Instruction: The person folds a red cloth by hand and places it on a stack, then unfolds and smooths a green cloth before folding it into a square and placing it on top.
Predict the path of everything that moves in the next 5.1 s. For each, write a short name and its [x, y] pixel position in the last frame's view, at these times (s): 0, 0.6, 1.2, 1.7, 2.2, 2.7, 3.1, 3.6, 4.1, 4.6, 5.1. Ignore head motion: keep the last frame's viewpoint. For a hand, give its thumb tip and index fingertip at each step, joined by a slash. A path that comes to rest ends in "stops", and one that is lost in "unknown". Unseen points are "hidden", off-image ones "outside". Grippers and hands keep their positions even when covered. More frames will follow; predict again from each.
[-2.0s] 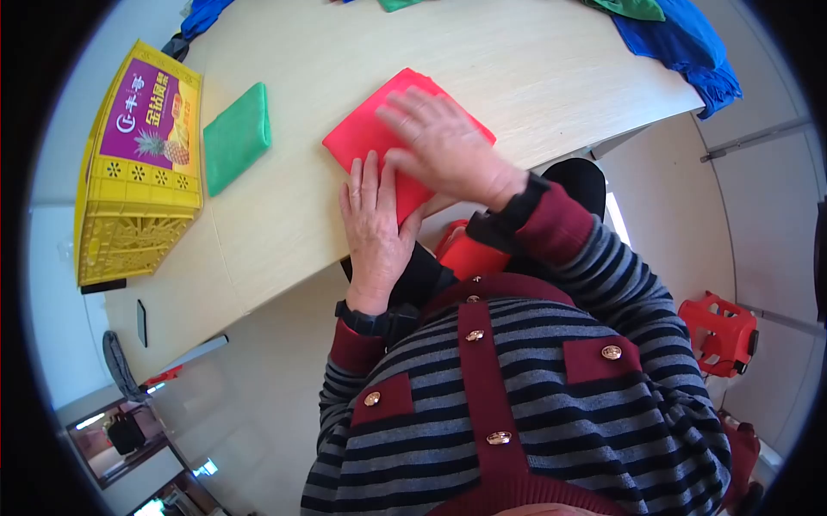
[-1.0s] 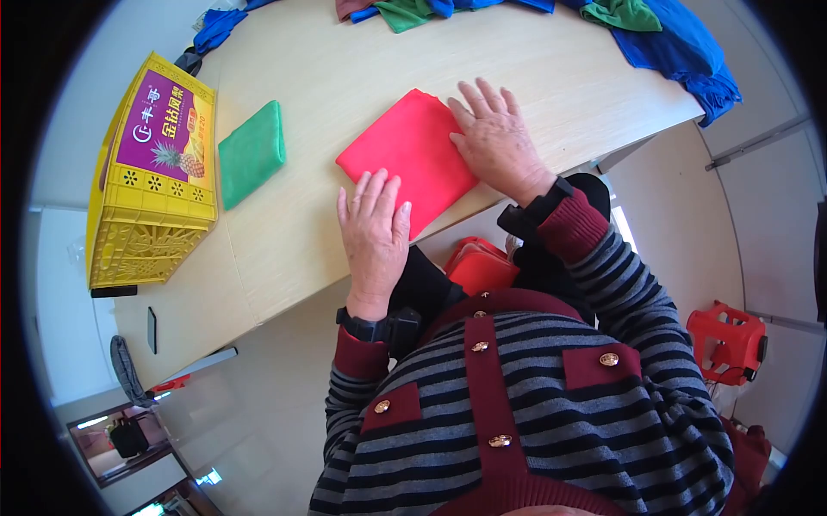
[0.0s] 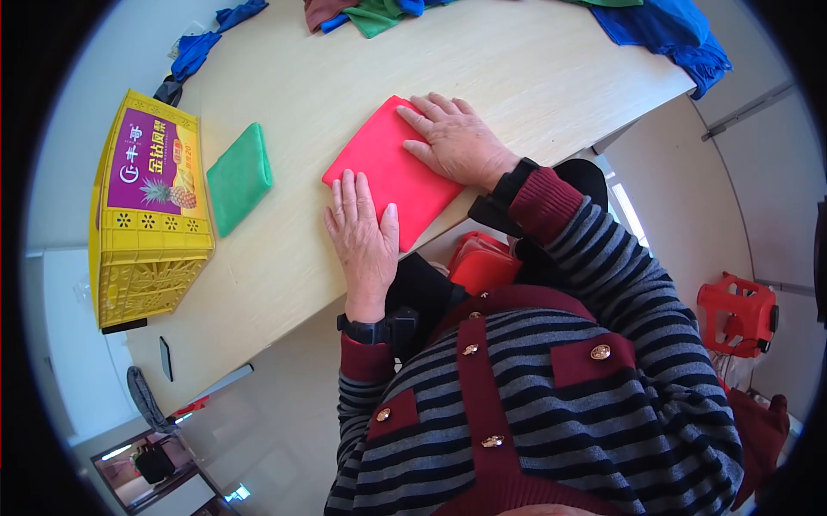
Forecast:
folded red cloth: [401, 170] [401, 167] [401, 170] [423, 162] [439, 150] [439, 154] [439, 158] [440, 157] [437, 152] [404, 157] [414, 154]
right hand: [405, 143]/[405, 105] [378, 213]/[366, 166] [439, 174]/[439, 133] [435, 150]/[431, 124] [418, 176]/[416, 133] [426, 170]/[423, 122] [437, 158]/[441, 113] [429, 159]/[439, 113] [417, 156]/[418, 116] [449, 196]/[452, 142] [371, 189]/[369, 144]

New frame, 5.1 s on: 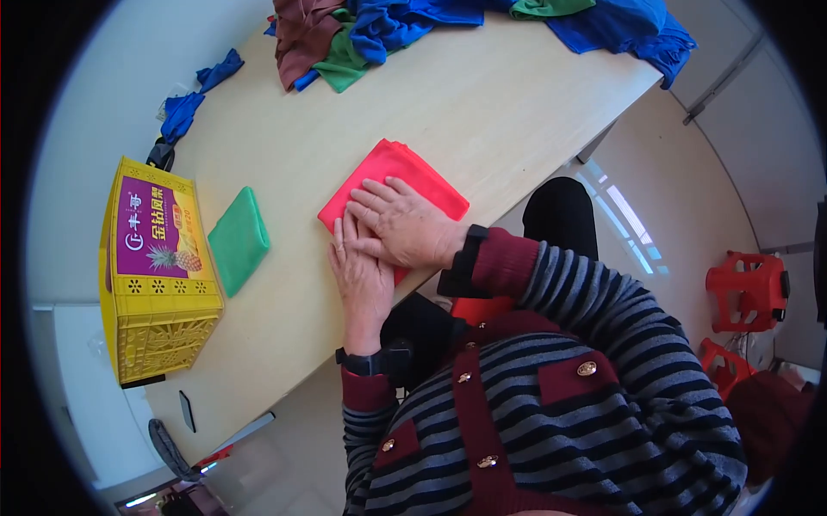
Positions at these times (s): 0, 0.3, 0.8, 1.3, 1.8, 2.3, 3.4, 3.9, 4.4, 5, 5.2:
folded red cloth: [393, 206] [390, 209] [390, 213] [392, 212] [389, 224] [389, 224] [389, 224] [387, 224] [386, 218] [392, 208] [391, 206]
left hand: [390, 242]/[361, 211] [389, 245]/[360, 213] [384, 249]/[355, 219] [371, 230]/[347, 205] [437, 264]/[428, 236] [466, 280]/[473, 266] [469, 276]/[470, 256] [358, 221]/[354, 215] [386, 222]/[355, 196] [393, 238]/[364, 211] [389, 242]/[359, 214]
right hand: [356, 247]/[350, 204] [373, 216]/[370, 173] [408, 188]/[409, 146] [366, 217]/[359, 181] [359, 186]/[356, 178] [377, 224]/[383, 213] [370, 206]/[370, 204] [376, 207]/[367, 172] [386, 199]/[376, 165] [356, 249]/[350, 206] [366, 235]/[359, 195]

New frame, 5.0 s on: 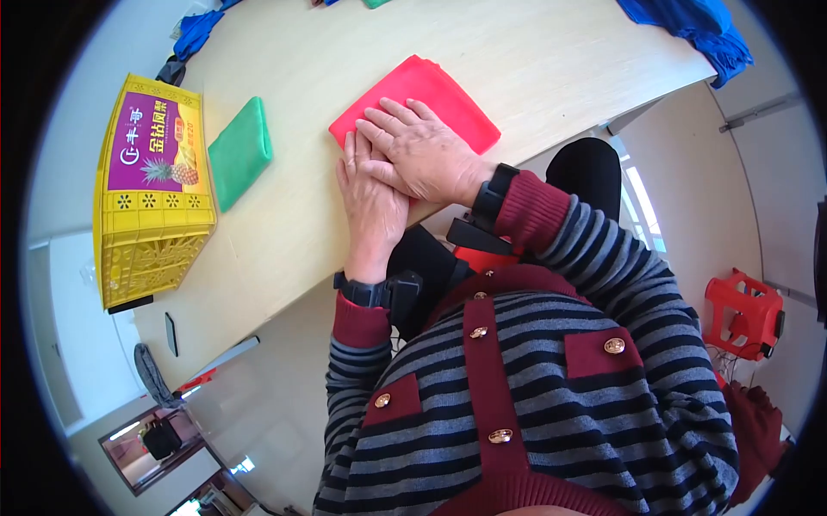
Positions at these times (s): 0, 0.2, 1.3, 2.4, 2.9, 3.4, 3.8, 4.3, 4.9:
folded red cloth: [413, 125] [413, 124] [412, 135] [441, 151] [409, 161] [407, 151] [409, 143] [405, 145] [393, 162]
left hand: [410, 157]/[381, 124] [405, 161]/[375, 127] [373, 138]/[349, 111] [428, 135]/[399, 97] [438, 178]/[402, 130] [439, 180]/[394, 138] [436, 164]/[393, 122] [435, 165]/[388, 120] [412, 169]/[381, 130]
right hand: [366, 163]/[367, 117] [380, 150]/[379, 107] [385, 127]/[384, 85] [426, 142]/[420, 93] [429, 140]/[424, 90] [430, 135]/[422, 85] [410, 171]/[403, 117] [410, 130]/[409, 82] [398, 170]/[392, 113]

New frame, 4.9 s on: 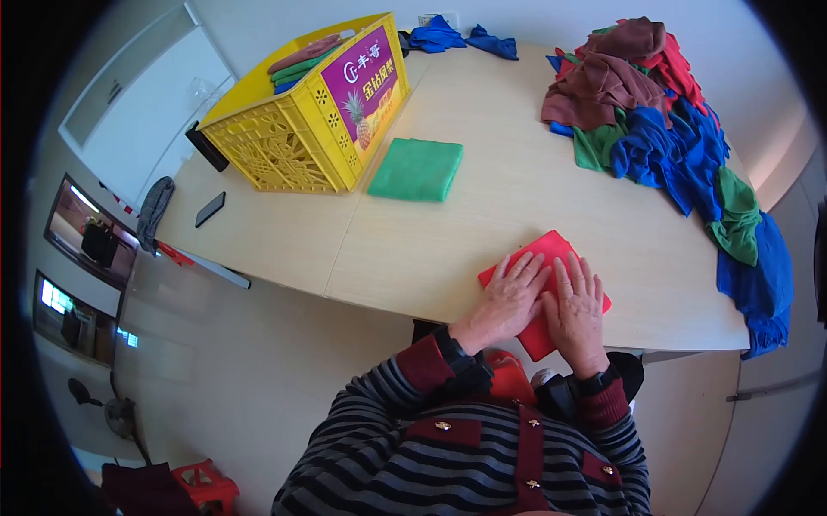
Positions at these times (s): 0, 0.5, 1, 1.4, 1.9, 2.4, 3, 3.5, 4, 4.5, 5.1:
folded red cloth: [544, 292] [541, 291] [536, 300] [491, 325] [422, 163] [416, 155] [419, 157] [413, 161] stops
green cloth: [735, 219] [735, 219] [735, 219] [735, 219] [735, 219] [735, 219] [735, 219] [735, 219] [735, 219] [738, 223] [671, 260]
left hand: [542, 302]/[545, 264] [542, 304]/[543, 266] [491, 342]/[495, 335] [471, 331]/[480, 318] [404, 163]/[408, 158] [397, 156]/[403, 157] [393, 161]/[400, 166] [468, 264]/[471, 272] [503, 295]/[504, 295] stops
right hand: [540, 298]/[564, 262] [556, 283]/[571, 251] [551, 290]/[569, 261] [506, 314]/[523, 281] [581, 305]/[592, 282] [583, 305]/[595, 282] [583, 306]/[597, 284] [659, 264]/[656, 259] [743, 255]/[735, 252] [747, 253]/[744, 254] [574, 285]/[578, 279]

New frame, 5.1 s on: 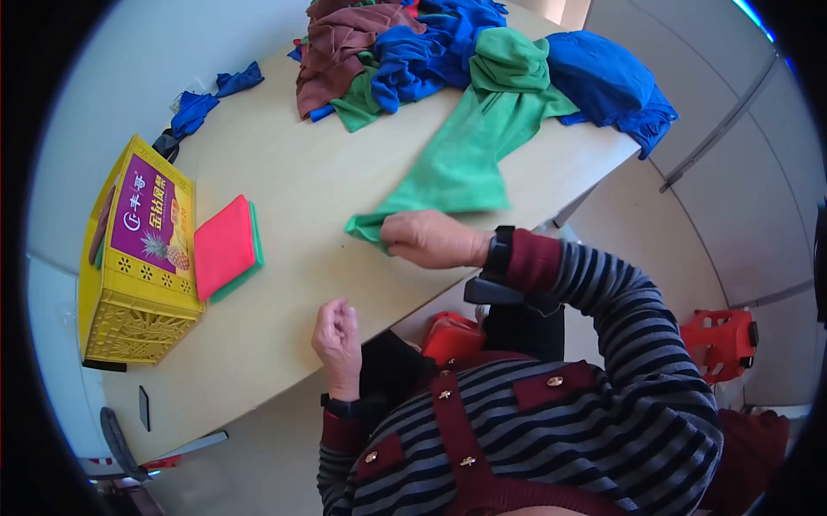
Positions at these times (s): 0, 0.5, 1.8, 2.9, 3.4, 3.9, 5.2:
green cloth: [472, 148] [452, 217] [430, 219] [365, 234] [359, 248] [311, 199] [336, 258]
left hand: [347, 308]/[348, 308] [315, 319]/[320, 317] [272, 343]/[269, 334] [195, 302]/[198, 286] [213, 297]/[211, 285] [137, 274]/[142, 263] [182, 379]/[184, 371]
right hand: [395, 248]/[393, 241] [385, 321]/[382, 314] [553, 207]/[547, 181] [594, 84]/[590, 79] [578, 112]/[575, 111] [612, 52]/[604, 56] [606, 119]/[600, 117]

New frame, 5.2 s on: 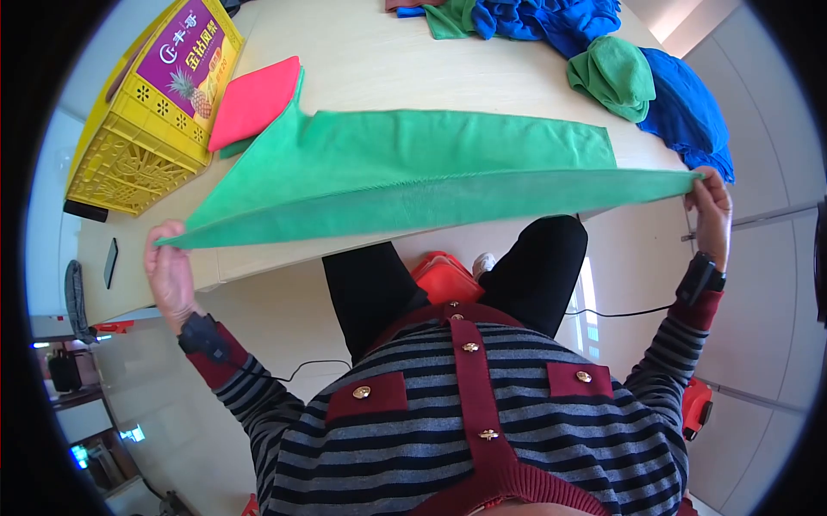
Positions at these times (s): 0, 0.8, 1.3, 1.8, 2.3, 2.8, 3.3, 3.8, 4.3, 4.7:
green cloth: [426, 174] [432, 197] [438, 205] [453, 203] [451, 204] [454, 195] [435, 203] [463, 198] [546, 105] [513, 114]
left hand: [165, 245]/[170, 236] [177, 147]/[182, 143] [279, 132]/[281, 134] [442, 191]/[437, 188] [440, 202]/[435, 198] [440, 209]/[445, 196] [408, 103]/[401, 94] [387, 53]/[380, 53] outside outside
right hand: [697, 180]/[693, 174] [675, 109]/[670, 102] [572, 118]/[570, 115] [453, 189]/[457, 177] [454, 202]/[456, 193] [452, 212]/[456, 199] [475, 212]/[477, 199] [595, 227]/[596, 215] [736, 163]/[733, 139] [746, 154]/[738, 127]

